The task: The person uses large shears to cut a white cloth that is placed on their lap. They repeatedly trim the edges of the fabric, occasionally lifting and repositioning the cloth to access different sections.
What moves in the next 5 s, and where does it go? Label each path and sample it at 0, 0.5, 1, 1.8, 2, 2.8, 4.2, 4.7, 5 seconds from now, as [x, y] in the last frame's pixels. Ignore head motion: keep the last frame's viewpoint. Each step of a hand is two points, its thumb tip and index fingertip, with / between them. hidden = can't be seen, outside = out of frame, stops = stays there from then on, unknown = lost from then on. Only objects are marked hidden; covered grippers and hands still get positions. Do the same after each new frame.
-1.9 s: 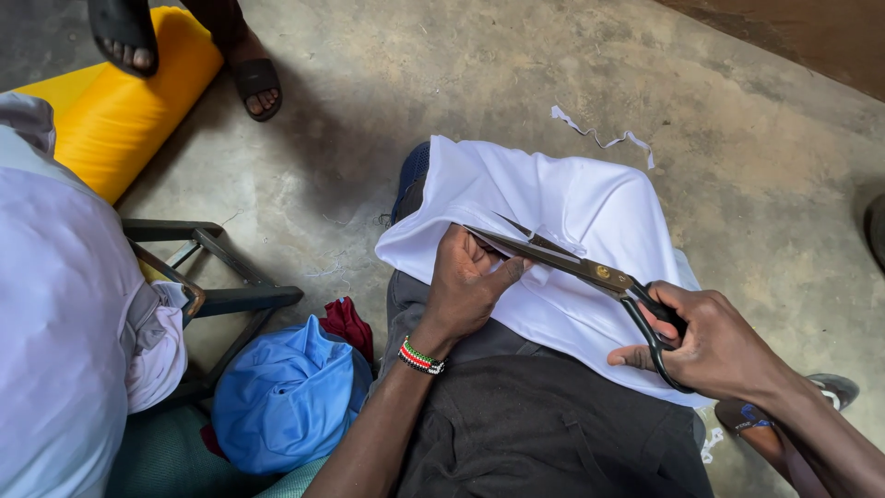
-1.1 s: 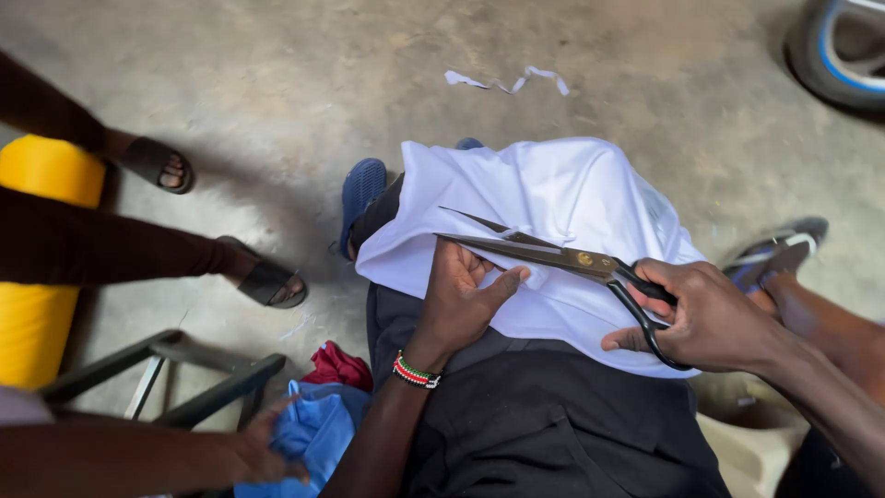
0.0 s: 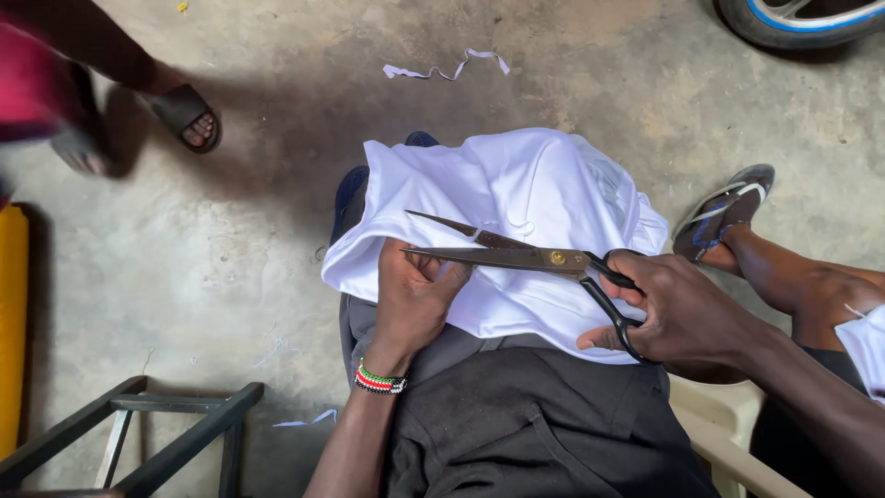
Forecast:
large black-handled shears: [553, 259] [505, 261] [506, 263] [485, 261] [484, 260] [479, 257] [446, 269] [452, 254] [501, 194]
white shirt with grey sleeves: [505, 228] [451, 255] [426, 274] [420, 269] [417, 270] [419, 270] [413, 259] [411, 262] [431, 257]
left hand: [474, 255]/[458, 238] [433, 289]/[410, 263] [375, 295]/[357, 274] [393, 295]/[355, 294] [396, 304]/[362, 267] [358, 293]/[340, 308] [363, 313]/[339, 277] [357, 311]/[334, 279] [276, 325]/[263, 330]
right hand: [580, 347]/[636, 301] [547, 355]/[597, 293] [548, 346]/[600, 301] [528, 339]/[577, 295] [531, 346]/[573, 297] [522, 339]/[572, 294] [494, 359]/[539, 295] [495, 322]/[538, 287] [523, 266]/[570, 255]

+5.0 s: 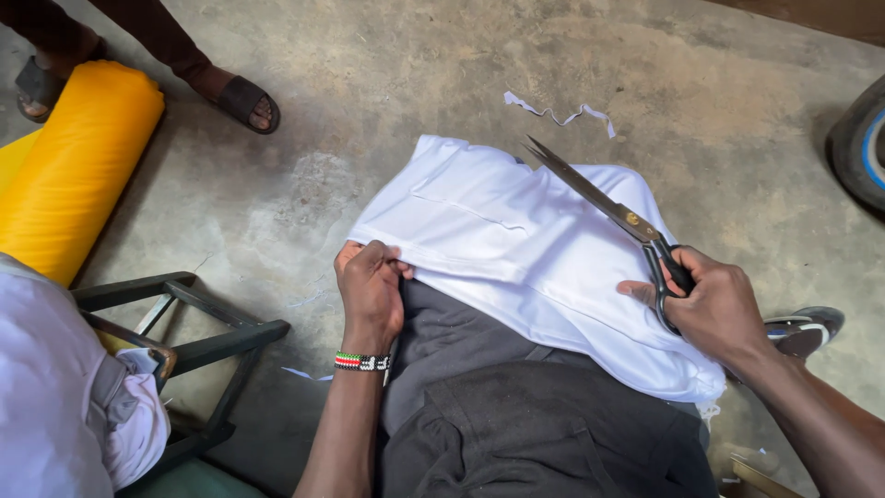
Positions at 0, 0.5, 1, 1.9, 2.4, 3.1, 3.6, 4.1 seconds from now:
large black-handled shears: [629, 219] [652, 201] [705, 170] [776, 279] [662, 134] [613, 142] [540, 151] [564, 149]
white shirt with grey sleeves: [546, 249] [553, 250] [552, 246] [567, 277] [572, 256] [539, 253] [527, 261] [542, 263]
left hand: [387, 256]/[376, 255] [451, 181]/[422, 175] [435, 165]/[435, 181] [660, 466]/[654, 479] [464, 150]/[409, 132] [284, 268]/[284, 280] [406, 209]/[411, 184] [462, 187]/[465, 190]
right hand: [626, 289]/[674, 295] [623, 262]/[667, 287] [654, 208]/[667, 228] [752, 346]/[767, 346] [643, 207]/[676, 207] [612, 219]/[620, 213] [573, 214]/[576, 206] [597, 214]/[598, 206]

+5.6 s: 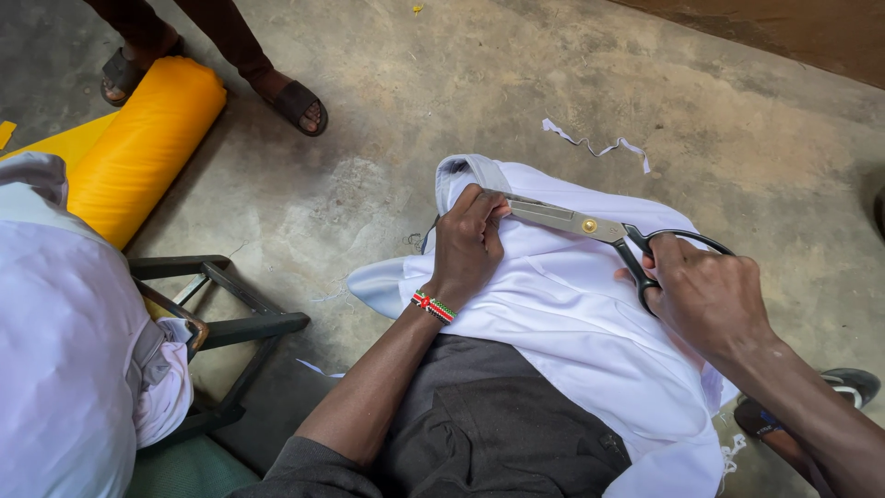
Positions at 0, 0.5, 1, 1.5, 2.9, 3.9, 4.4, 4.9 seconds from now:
large black-handled shears: [592, 225] [611, 197] [605, 199] [609, 200] [634, 199] [803, 227] [641, 170] [493, 145]
white shirt with grey sleeves: [581, 304] [583, 293] [582, 297] [582, 297] [577, 284] [618, 278] [619, 284] [611, 271]
left hand: [485, 214]/[504, 208] [453, 182]/[470, 154] [497, 187]/[507, 194] [500, 189]/[517, 174] [418, 179]/[407, 169] [487, 173]/[477, 183] [420, 185]/[417, 213] [458, 207]/[438, 208]
right hand: [626, 270]/[667, 261] [611, 255]/[660, 258] [609, 254]/[657, 259] [609, 254]/[655, 257] [644, 266]/[684, 255] [800, 309]/[834, 295] [643, 245]/[644, 228] [509, 212]/[522, 202]

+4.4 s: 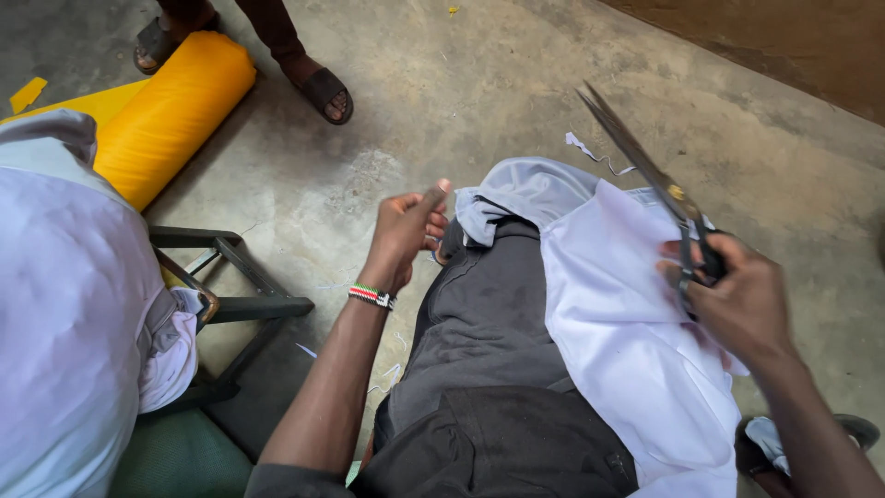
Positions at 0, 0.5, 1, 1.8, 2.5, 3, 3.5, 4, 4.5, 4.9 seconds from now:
large black-handled shears: [673, 192] [525, 151] [588, 140] [575, 158] [600, 151] [588, 156] [581, 161] [577, 163] [629, 239] [659, 278]
white shirt with grey sleeves: [636, 304] [632, 290] [641, 293] [654, 290] [662, 298] [651, 291] [661, 293] [660, 298] [639, 307] [640, 321]
left hand: [449, 183]/[443, 211] [484, 209]/[462, 208] [504, 207]/[492, 195] [544, 206]/[532, 220] [535, 239]/[527, 189] [557, 234]/[514, 173] [494, 201]/[476, 192] [537, 248]/[535, 245] [514, 239]/[514, 242] [510, 242]/[513, 227]
right hand: [667, 267]/[669, 251] [533, 220]/[548, 211] [567, 208]/[582, 209] [555, 219]/[574, 227] [571, 214]/[586, 216] [569, 218]/[584, 221] [563, 225]/[584, 227] [562, 229]/[581, 230] [651, 304]/[702, 293] [705, 336]/[740, 337]

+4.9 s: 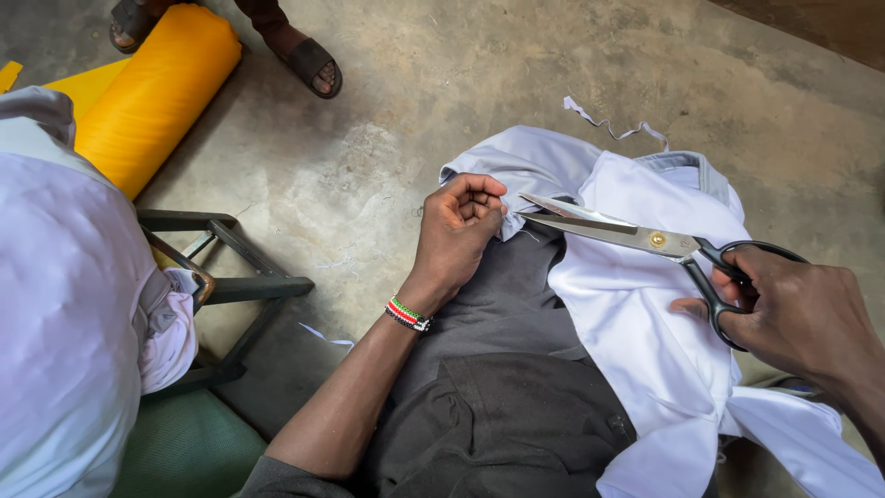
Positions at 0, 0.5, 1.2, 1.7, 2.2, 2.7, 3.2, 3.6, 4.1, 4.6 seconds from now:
large black-handled shears: [657, 241] [636, 237] [584, 226] [594, 210] [593, 209] [631, 226] [641, 243] [631, 244] [628, 215] [631, 203]
white shirt with grey sleeves: [636, 284] [638, 284] [629, 272] [628, 267] [632, 277] [630, 280] [634, 290] stops
left hand: [501, 209]/[505, 193] [496, 209]/[500, 198] [486, 218]/[490, 209] [514, 227]/[517, 212] [524, 215]/[531, 214] [496, 199]/[497, 207] [509, 202]/[514, 208] [508, 204]/[512, 208] [469, 199]/[462, 210] [534, 196]/[510, 221]
right hand: [704, 297]/[739, 297] [673, 301]/[723, 297] [638, 276]/[661, 262] [611, 270]/[661, 272] [604, 270]/[656, 272] [673, 289]/[711, 289] [674, 298]/[736, 299] [673, 297]/[716, 288] [635, 277]/[696, 283] [626, 264]/[673, 270]

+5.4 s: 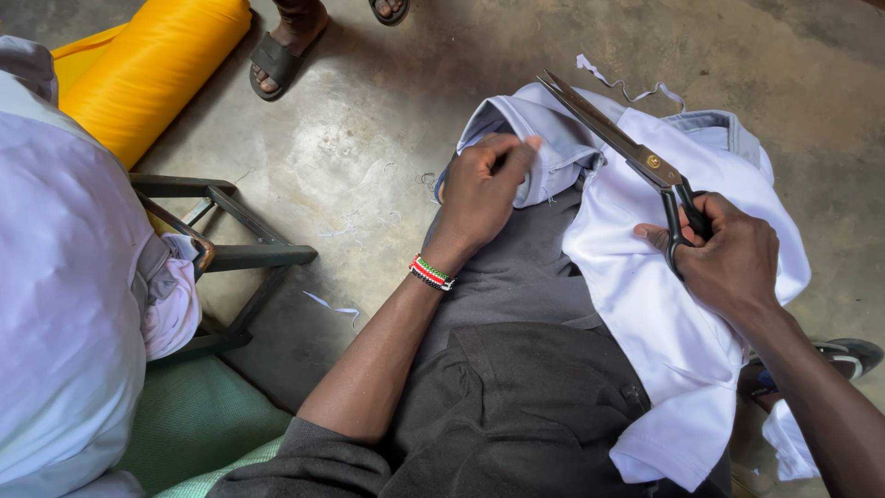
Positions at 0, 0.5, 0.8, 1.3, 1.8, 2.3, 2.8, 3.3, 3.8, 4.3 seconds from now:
large black-handled shears: [650, 163] [651, 164] [649, 163] [646, 165] [649, 174] [657, 211] [641, 210] [633, 213] [657, 199] [572, 134]
left hand: [537, 140]/[502, 178] [520, 140]/[503, 168] [508, 159]/[514, 138] [534, 196]/[539, 189] [504, 173]/[515, 180] [510, 163]/[508, 177] [512, 166]/[514, 176] [512, 171]/[511, 178] [433, 157]/[419, 139] [545, 196]/[520, 208]
right hand: [638, 227]/[690, 240] [640, 226]/[691, 239] [640, 226]/[689, 239] [639, 227]/[680, 234] [646, 245]/[682, 233] [683, 275]/[754, 271] [679, 273]/[727, 262] [663, 277]/[715, 258] [664, 274]/[736, 274] [561, 217]/[608, 222]

